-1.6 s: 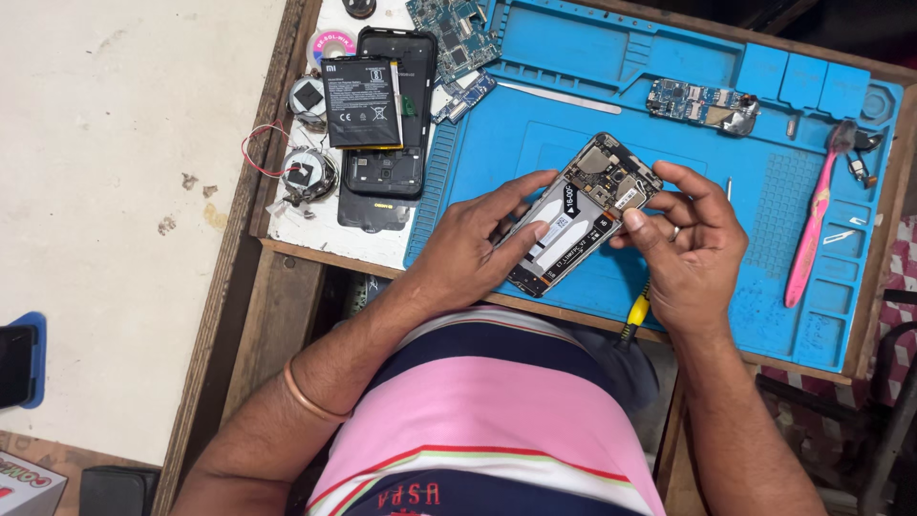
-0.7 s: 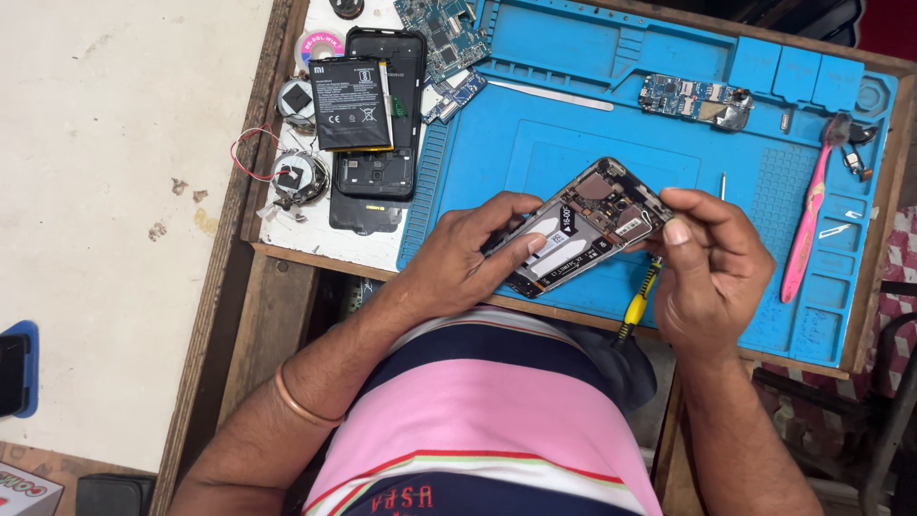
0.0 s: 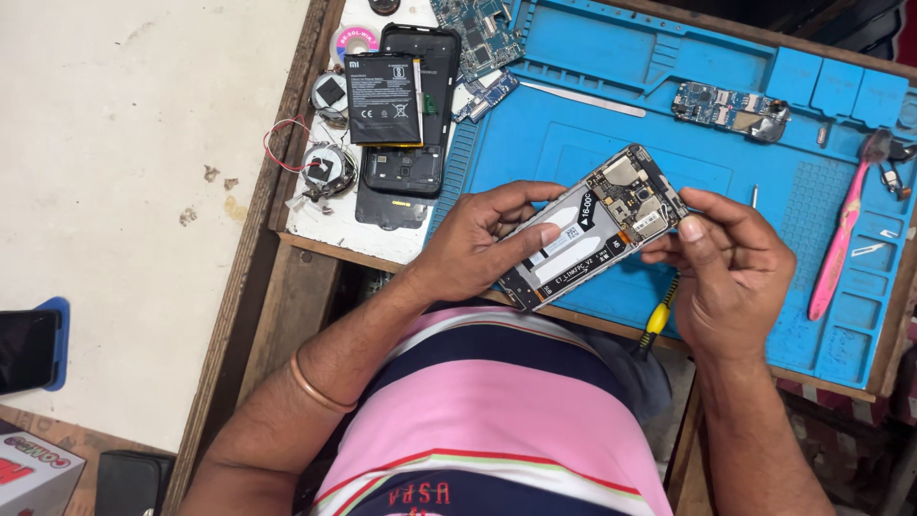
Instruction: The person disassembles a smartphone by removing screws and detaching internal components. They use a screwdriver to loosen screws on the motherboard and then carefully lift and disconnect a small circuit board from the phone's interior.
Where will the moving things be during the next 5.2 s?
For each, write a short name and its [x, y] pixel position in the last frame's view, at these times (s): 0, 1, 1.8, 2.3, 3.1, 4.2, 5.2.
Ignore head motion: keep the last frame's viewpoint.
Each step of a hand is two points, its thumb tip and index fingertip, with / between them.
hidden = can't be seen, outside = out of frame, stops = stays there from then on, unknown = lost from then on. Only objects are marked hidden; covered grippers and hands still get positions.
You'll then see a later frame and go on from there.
opened smartphone with exposed motherboard: [590, 229] [589, 227] [588, 227] [554, 155] [573, 164] [588, 160] [598, 151]
left hand: [551, 233]/[567, 196] [549, 226]/[562, 189] [551, 227]/[569, 196] [517, 191]/[512, 132] [536, 210]/[537, 149] [550, 262]/[545, 146] [547, 254]/[547, 145]
right hand: [690, 221]/[687, 196] [690, 237]/[692, 204] [689, 225]/[687, 201] [714, 291]/[734, 264] [569, 280]/[611, 205] [591, 266]/[629, 186] [590, 264]/[633, 183]

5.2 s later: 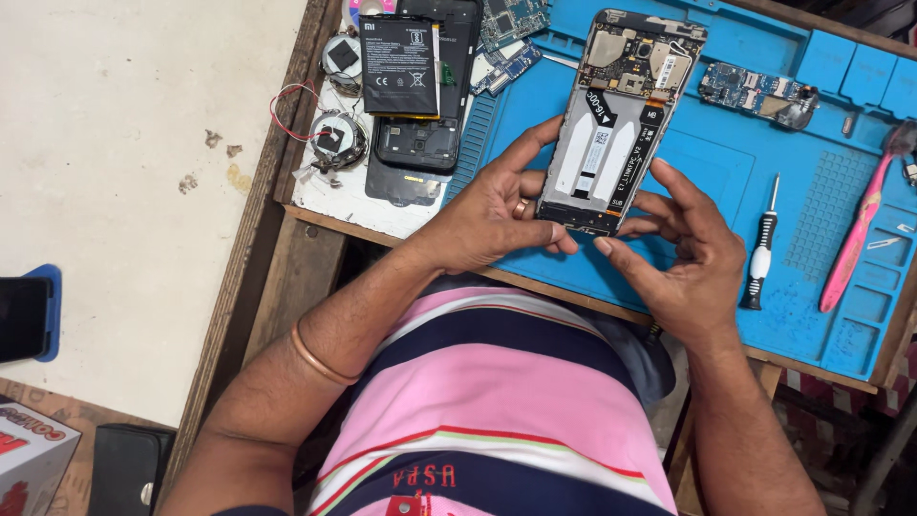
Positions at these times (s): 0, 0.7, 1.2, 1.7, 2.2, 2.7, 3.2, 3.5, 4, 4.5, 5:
opened smartphone with exposed motherboard: [622, 123] [618, 123] [618, 122] [615, 125] [607, 130] stops
left hand: [561, 230]/[567, 115] [561, 229]/[568, 117] [561, 230]/[569, 117] [560, 184]/[572, 122] [558, 192]/[569, 115] [550, 192]/[566, 113] [552, 184]/[566, 120] [551, 188]/[566, 121] [549, 194]/[563, 115] [550, 195]/[568, 120] [553, 183]/[574, 131]

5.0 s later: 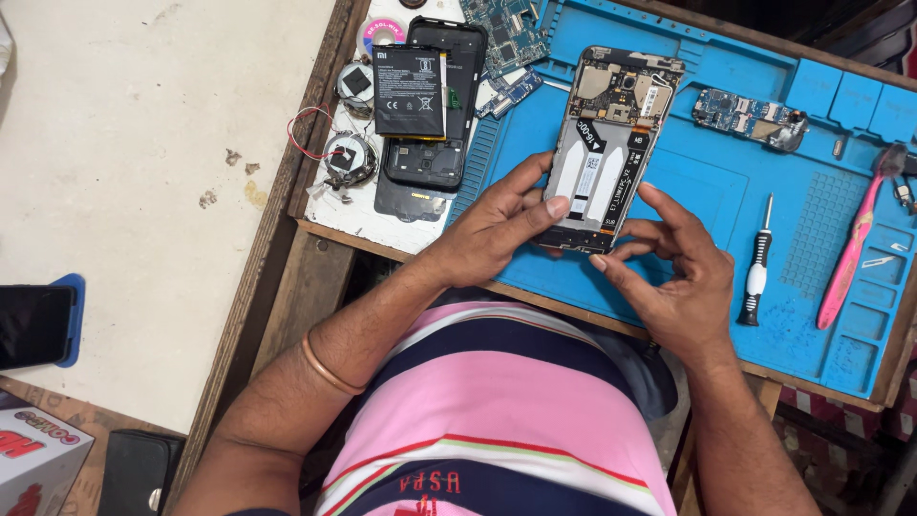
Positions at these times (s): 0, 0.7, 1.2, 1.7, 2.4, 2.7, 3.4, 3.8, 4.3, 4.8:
opened smartphone with exposed motherboard: [608, 151] [572, 150] [567, 202] [587, 215] [580, 216] stops
yellow and black screwdriver: hidden [674, 314] [674, 314] [780, 286] [735, 277] [730, 287] [725, 301] [735, 296] [760, 296] [770, 292]
left hand: [558, 202]/[577, 154] [521, 170]/[553, 169] [542, 186]/[554, 169] [596, 249]/[603, 210] [638, 301]/[642, 293] [631, 302]/[636, 291] [639, 304]/[636, 282] [636, 301]/[638, 286] [489, 213]/[483, 201] [343, 137]/[338, 131]
right hand: [599, 262]/[644, 185] [698, 243]/[742, 191] [709, 369]/[674, 329] [755, 292]/[786, 278] [734, 286]/[810, 256] [723, 297]/[803, 282] [718, 304]/[808, 308] [726, 302]/[814, 296] [752, 303]/[747, 292] [761, 299]/[769, 287]

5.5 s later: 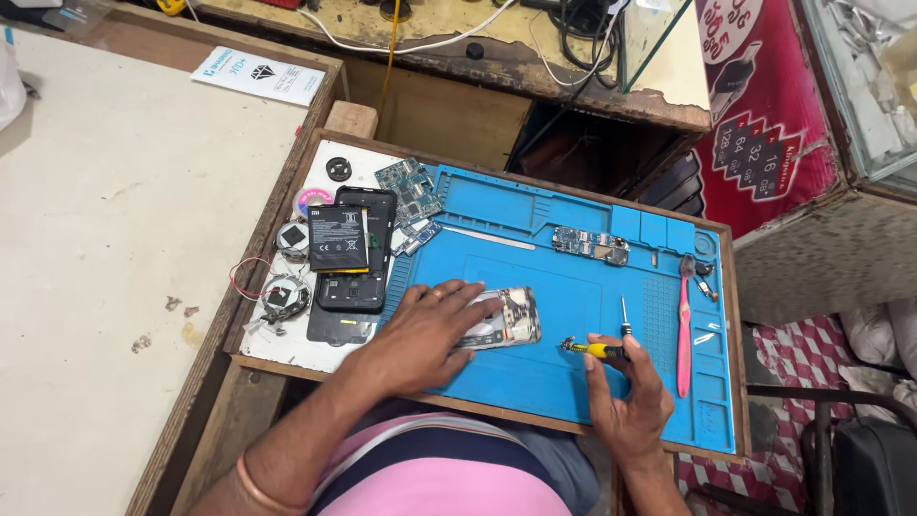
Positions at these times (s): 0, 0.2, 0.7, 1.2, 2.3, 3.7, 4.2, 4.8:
opened smartphone with exposed motherboard: [487, 320] [495, 306] [509, 258] [505, 251] [505, 248] stops
yellow and black screwdriver: [598, 350] [617, 328] [640, 257] [645, 263] [604, 270] [608, 261] stops
left hand: [471, 357]/[496, 298] [485, 342]/[506, 273] [512, 294]/[517, 223] [503, 288]/[513, 216] [503, 285]/[514, 214] [506, 281]/[514, 209] [506, 281]/[516, 210] [508, 286]/[510, 201]
right hand: [589, 358]/[632, 336] [601, 338]/[660, 313] [624, 275]/[696, 240] [628, 275]/[703, 246] [594, 280]/[640, 254] [580, 271]/[642, 242] [582, 264]/[653, 233] [585, 273]/[640, 239]

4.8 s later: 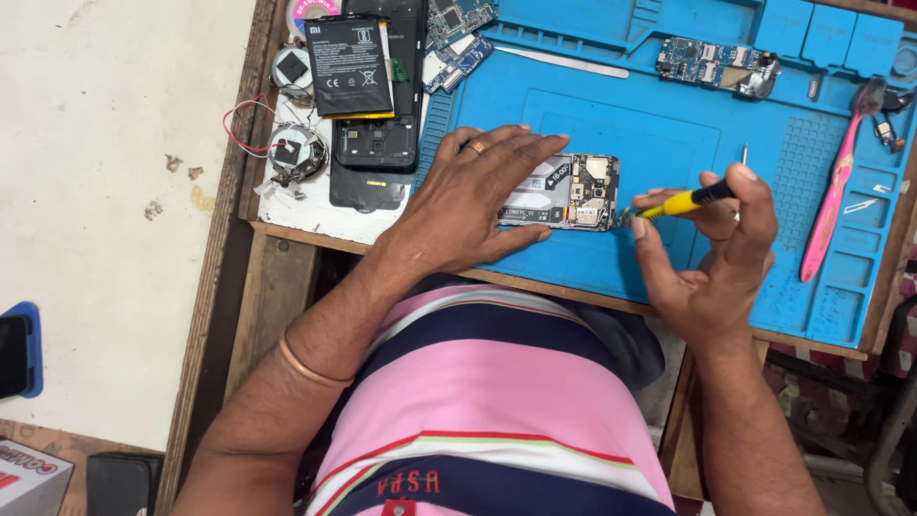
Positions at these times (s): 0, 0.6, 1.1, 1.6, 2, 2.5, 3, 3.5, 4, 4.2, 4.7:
opened smartphone with exposed motherboard: [546, 191] [551, 195] [542, 187] [547, 191] [544, 191] [550, 187] [553, 184] [553, 188] [558, 190] [556, 188] [560, 112]
yellow and black screwdriver: [676, 204] [682, 216] [657, 218] [664, 217] [668, 215] [676, 211] [675, 215] [679, 204] [684, 217] [680, 220] [831, 200]
left hand: [549, 237]/[557, 137] [542, 241]/[559, 141] [536, 237]/[557, 135] [541, 234]/[562, 130] [536, 238]/[564, 128] [544, 240]/[564, 123] [548, 230]/[566, 127] [546, 232]/[567, 125] [556, 257]/[574, 128] [556, 251]/[563, 115] [587, 175]/[547, 16]
right hand: [640, 223]/[725, 181] [629, 227]/[731, 190] [623, 226]/[708, 200] [626, 225]/[710, 204] [623, 224]/[726, 208] [628, 221]/[733, 206] [635, 220]/[731, 213] [640, 212]/[740, 200] [641, 221]/[738, 215] [644, 224]/[734, 214] [749, 202]/outside

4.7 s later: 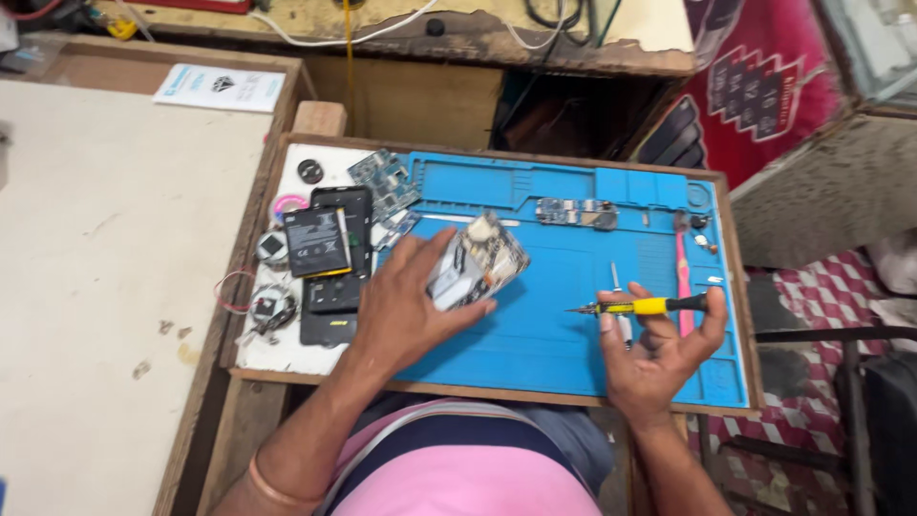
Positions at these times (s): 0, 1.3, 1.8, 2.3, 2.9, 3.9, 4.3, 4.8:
opened smartphone with exposed motherboard: [466, 272] [462, 184] [456, 205] [452, 217] [489, 306] [490, 327] stops
yellow and black screwdriver: [645, 307] [601, 311] [598, 314] [594, 314] [630, 308] [591, 319] [590, 320] [581, 323]
left hand: [491, 307]/[448, 225] [425, 166]/[492, 174] [412, 164]/[502, 184] [418, 181]/[497, 196] [496, 344]/[490, 274] [504, 368]/[489, 300] stops
right hand: [606, 320]/[706, 289] [573, 330]/[644, 286] [570, 334]/[637, 287] [565, 337]/[635, 291] [597, 326]/[677, 287] [570, 339]/[620, 291] [570, 339]/[618, 293] [558, 339]/[606, 299]

